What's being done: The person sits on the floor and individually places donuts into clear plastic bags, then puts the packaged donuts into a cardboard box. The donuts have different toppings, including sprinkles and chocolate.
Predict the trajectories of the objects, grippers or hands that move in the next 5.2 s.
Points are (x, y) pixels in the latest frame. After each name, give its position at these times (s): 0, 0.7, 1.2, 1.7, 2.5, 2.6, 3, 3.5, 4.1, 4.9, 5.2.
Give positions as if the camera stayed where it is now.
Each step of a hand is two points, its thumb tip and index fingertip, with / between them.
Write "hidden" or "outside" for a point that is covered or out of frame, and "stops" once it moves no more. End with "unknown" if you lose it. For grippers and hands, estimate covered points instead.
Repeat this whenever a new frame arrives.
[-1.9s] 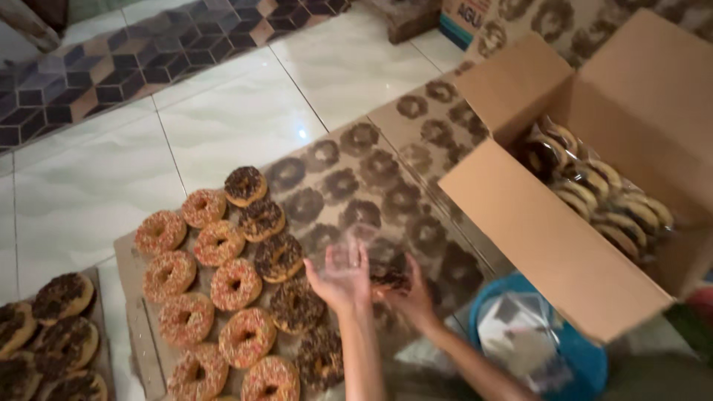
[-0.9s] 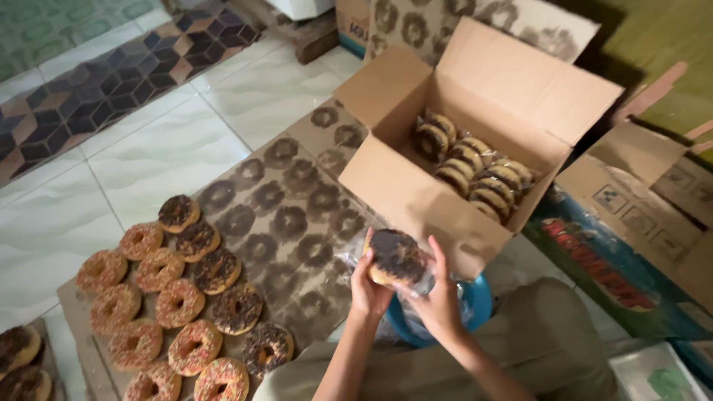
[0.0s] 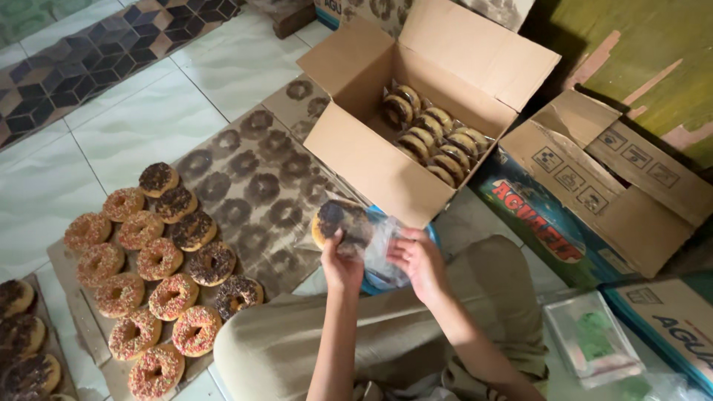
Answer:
chocolate sprinkle donut: (339, 225) (375, 228) (354, 236) (366, 237) (353, 237) (358, 241) (383, 245) (415, 265) (396, 252) (404, 248) (430, 260)
clear plastic bag: (359, 234) (384, 231) (355, 244) (368, 244) (352, 240) (357, 243) (384, 246) (412, 257) (396, 248) (403, 245) (425, 255)
left hand: (337, 231)/(337, 219) (368, 246)/(357, 233) (308, 242)/(354, 214) (330, 230)/(367, 218) (314, 237)/(357, 217) (318, 237)/(361, 218) (354, 238)/(379, 237) (380, 241)/(393, 241) (361, 230)/(362, 230) (363, 239)/(361, 240) (372, 243)/(362, 230)
right hand: (408, 240)/(404, 227) (410, 236)/(406, 236) (383, 283)/(376, 273) (376, 293)/(381, 289) (445, 243)/(451, 257) (420, 254)/(439, 263) (404, 250)/(408, 247) (436, 237)/(432, 238) (431, 255)/(424, 249) (440, 234)/(435, 230) (453, 223)/(453, 224)

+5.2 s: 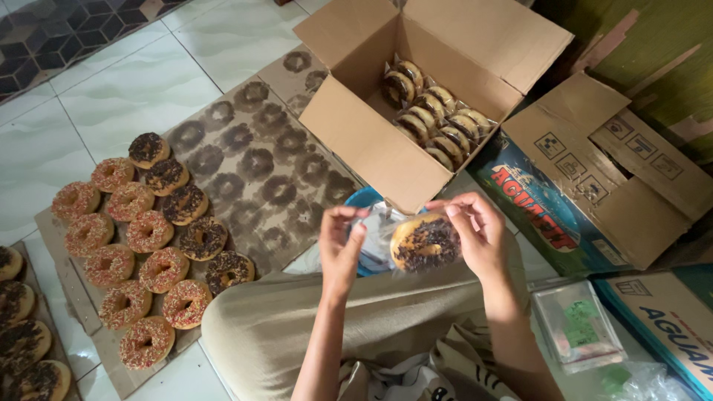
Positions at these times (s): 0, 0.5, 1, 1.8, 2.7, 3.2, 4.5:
chocolate sprinkle donut: (424, 243) (405, 239) (379, 226) (390, 62) (385, 73) (387, 95) (387, 95)
clear plastic bag: (419, 237) (403, 234) (383, 221) (389, 57) (385, 67) (387, 92) (387, 92)
left hand: (366, 223)/(356, 211) (367, 219)/(389, 216) (339, 215)/(357, 206) (384, 240)/(380, 222) (383, 244)/(376, 224) (370, 232)/(370, 232) (368, 229)/(367, 228)
right hand: (449, 207)/(449, 207) (426, 203)/(439, 179) (465, 193)/(426, 180) (389, 75)/(403, 69) (407, 75)/(418, 81) (406, 231)/(407, 230) (410, 234)/(411, 229)

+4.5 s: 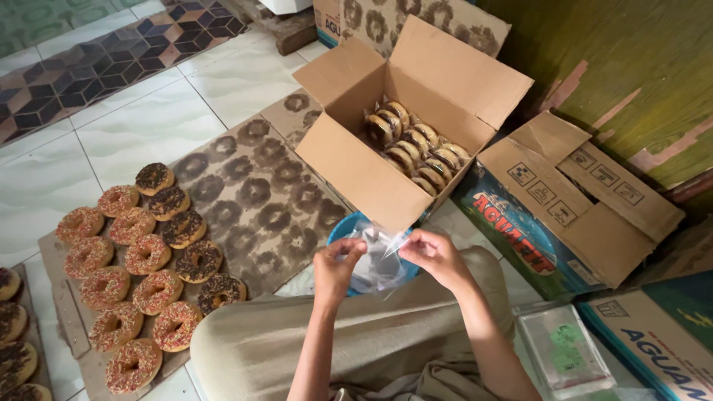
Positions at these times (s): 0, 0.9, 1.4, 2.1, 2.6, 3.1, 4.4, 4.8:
clear plastic bag: (381, 247) (386, 255) (365, 258) (369, 258) (376, 267) (390, 249) (294, 235) (299, 239)
left hand: (363, 247)/(362, 246) (385, 230)/(391, 249) (384, 246)/(399, 243) (408, 267)/(383, 250) (419, 282)/(410, 258) (345, 239)/(371, 233) (265, 219)/(260, 218) (301, 224)/(287, 216)
right hand: (403, 252)/(403, 248) (432, 240)/(422, 273) (432, 261)/(375, 260) (430, 252)/(373, 238) (440, 249)/(376, 232) (380, 279)/(379, 226) (315, 193)/(320, 174) (316, 218)/(323, 191)

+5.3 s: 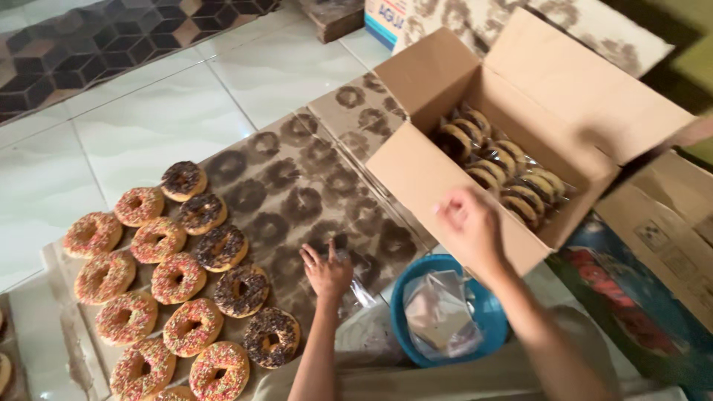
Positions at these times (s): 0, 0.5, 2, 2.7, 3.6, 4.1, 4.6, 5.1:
clear plastic bag: (352, 278) (344, 280) (403, 262) (554, 259) (329, 282) (333, 287) (335, 285) (371, 280)
open cardboard box of bagged donuts: (504, 156) (506, 153) (585, 221) outside (688, 211) stops
grease-stained flattened cardboard sheet: (303, 200) (303, 200) (303, 200) (303, 200) (331, 191) (318, 203) (319, 208) (361, 204)
left hand: (345, 256)/(328, 239) (348, 257)/(329, 236) (395, 249)/(380, 227) (556, 245)/(532, 221) (327, 265)/(306, 246) (331, 264)/(311, 245) (334, 262)/(315, 242) (375, 259)/(363, 235)
right hand: (437, 210)/(446, 206) (465, 201)/(473, 193) (553, 328)/(546, 323) outside (535, 139)/(542, 146) (476, 193)/(485, 196) (466, 187)/(475, 175) (534, 190)/(551, 184)

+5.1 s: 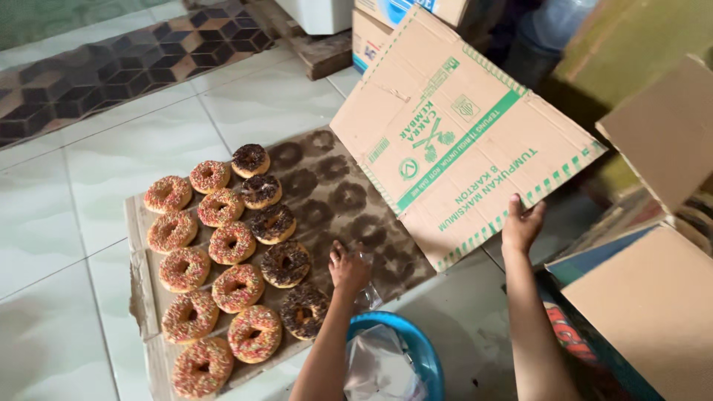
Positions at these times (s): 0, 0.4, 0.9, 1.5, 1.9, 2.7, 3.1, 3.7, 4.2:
clear plastic bag: (365, 284) (360, 277) (355, 299) (371, 304) (389, 329) (263, 278) (278, 270) (288, 271) (289, 258)
chocolate sprinkle donut: (305, 311) (305, 311) (305, 311) (305, 311) (305, 311) (305, 311) (294, 281) (301, 279) (296, 349)
open cardboard box of bagged donuts: (663, 245) (663, 245) (663, 245) outside (637, 244) stops
grease-stained flattened cardboard sheet: (356, 212) (349, 205) (349, 193) stops
left hand: (370, 264)/(358, 242) (365, 253)/(354, 236) (335, 271)/(347, 266) (350, 288)/(371, 284) (367, 304)/(380, 296) (228, 262)/(242, 262) (243, 253)/(259, 252) (246, 256)/(268, 253) (244, 256)/(263, 249)
right hand: (514, 198)/(528, 193) (441, 292)/(457, 266) (638, 300)/(690, 287) (630, 269)/(656, 250) (398, 342)/(381, 322) (349, 276)/(349, 277) (339, 281)/(338, 277) (357, 265)/(350, 243) (395, 281)/(381, 259)

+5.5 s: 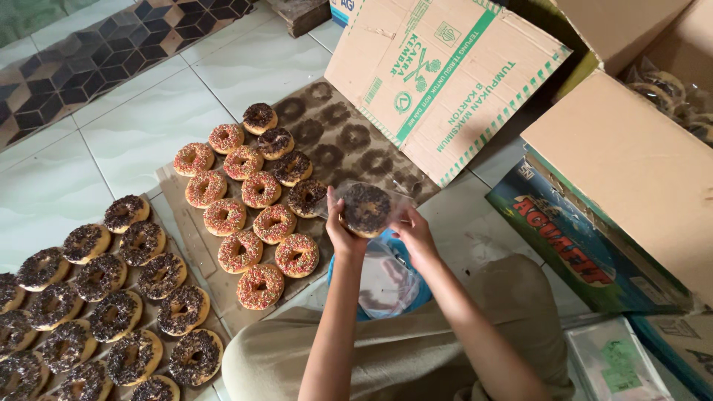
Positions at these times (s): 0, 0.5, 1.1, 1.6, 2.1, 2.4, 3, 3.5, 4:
clear plastic bag: (368, 207) (368, 209) (394, 192) (382, 223) (386, 226) (363, 223) (367, 233) (377, 237) (407, 232)
chocolate sprinkle donut: (364, 208) (361, 210) (400, 195) (387, 225) (391, 227) (369, 226) (371, 235) (384, 243) (418, 248)
left hand: (340, 204)/(331, 185) (351, 213)/(325, 194) (364, 214)/(350, 217) (342, 217)/(379, 204) (355, 214)/(380, 207) (332, 218)/(360, 203) (337, 231)/(366, 215) (360, 230)/(381, 226) (369, 228)/(378, 222)
right hand: (391, 224)/(392, 209) (415, 212)/(401, 216) (413, 212)/(419, 207) (395, 266)/(395, 259) (385, 274)/(390, 269) (434, 339)/(438, 339) (408, 250)/(409, 241) (399, 246)/(403, 244) (428, 210)/(433, 205)

